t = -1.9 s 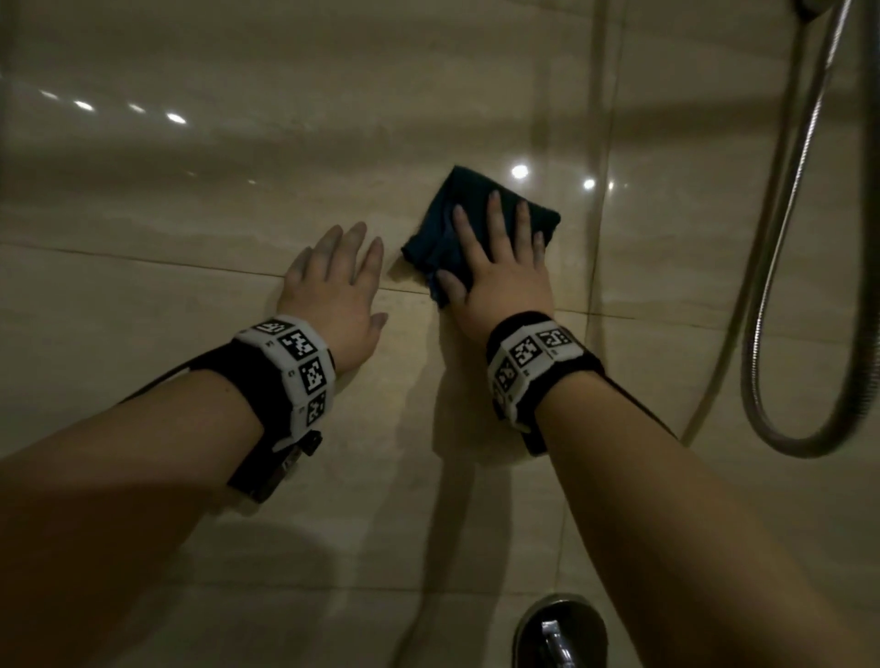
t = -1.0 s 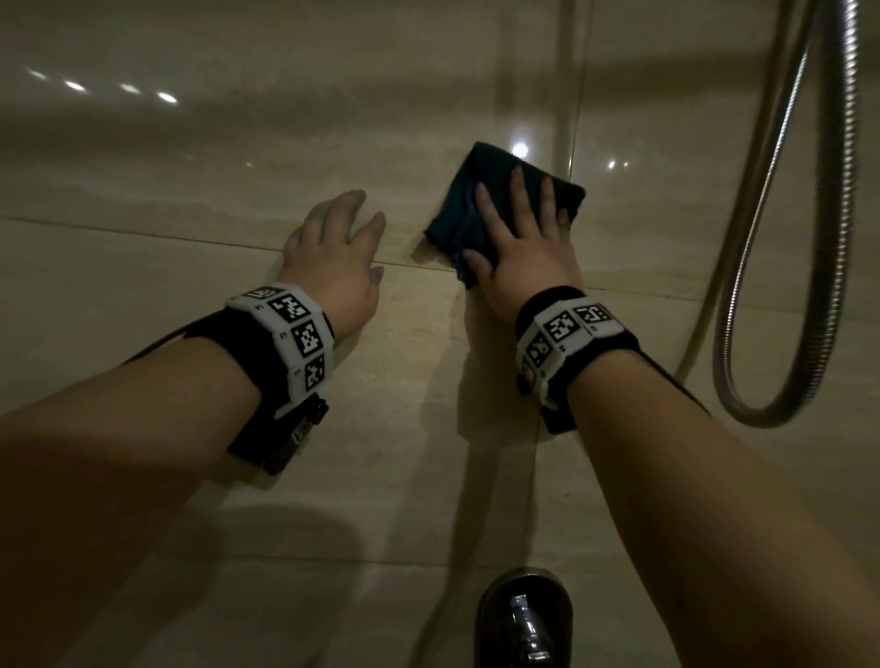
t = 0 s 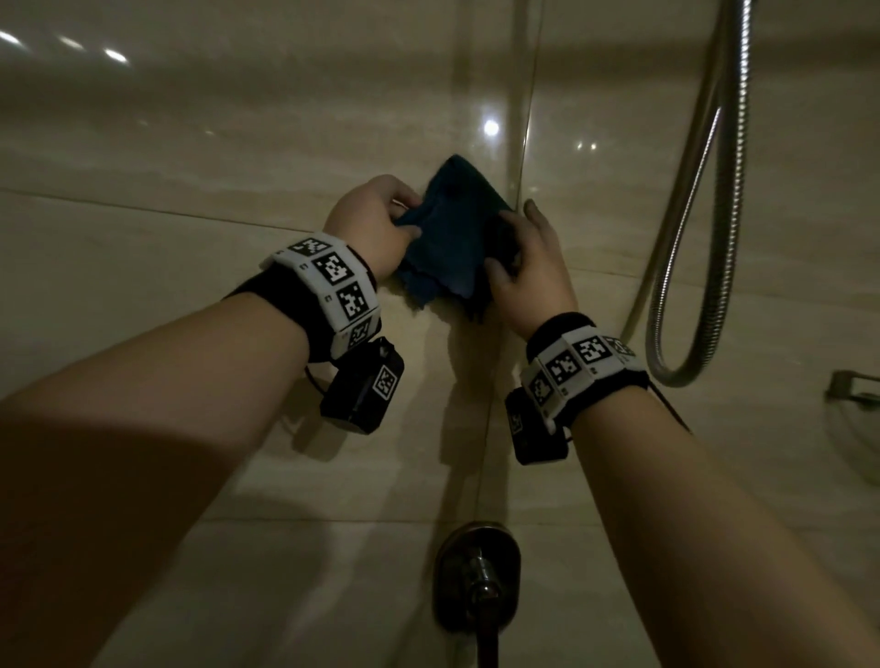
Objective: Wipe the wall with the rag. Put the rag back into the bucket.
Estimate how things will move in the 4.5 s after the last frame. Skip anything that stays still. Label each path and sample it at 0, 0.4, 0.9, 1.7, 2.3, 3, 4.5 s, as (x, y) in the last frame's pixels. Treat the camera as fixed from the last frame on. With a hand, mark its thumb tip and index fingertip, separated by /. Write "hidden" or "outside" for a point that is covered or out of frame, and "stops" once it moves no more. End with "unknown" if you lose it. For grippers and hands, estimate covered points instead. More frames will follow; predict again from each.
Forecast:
dark teal rag: (457, 237) (451, 277) (470, 338) outside outside outside outside
left hand: (415, 223)/(412, 202) (409, 232)/(411, 208) (415, 289)/(429, 259) (814, 591)/(780, 546) outside outside outside
right hand: (490, 259)/(502, 206) (486, 276)/(489, 269) (523, 322)/(523, 323) outside outside outside outside

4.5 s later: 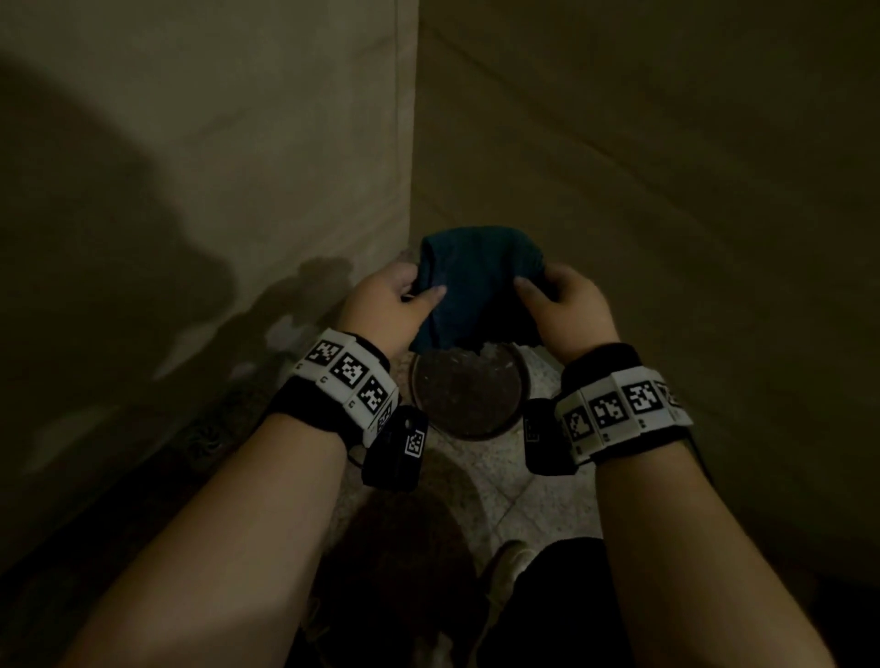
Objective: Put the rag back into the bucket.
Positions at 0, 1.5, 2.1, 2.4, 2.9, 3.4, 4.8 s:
dark teal rag: (477, 287) (466, 371) (469, 395) (466, 397) stops
light blue spray bottle: (346, 390) (346, 390) (346, 390) (346, 390) (346, 390) (346, 390) (414, 354)
left hand: (441, 282)/(430, 285) (449, 371)/(438, 360) (454, 390)/(447, 382) (448, 389)/(442, 382) (416, 400)/(426, 404) (330, 422)/(337, 424) (364, 383)/(376, 376)
right hand: (517, 271)/(516, 271) (482, 380)/(486, 370) (496, 402)/(501, 402) (491, 402)/(493, 404) (466, 380)/(467, 380) (353, 383)/(364, 366) (418, 345)/(423, 335)

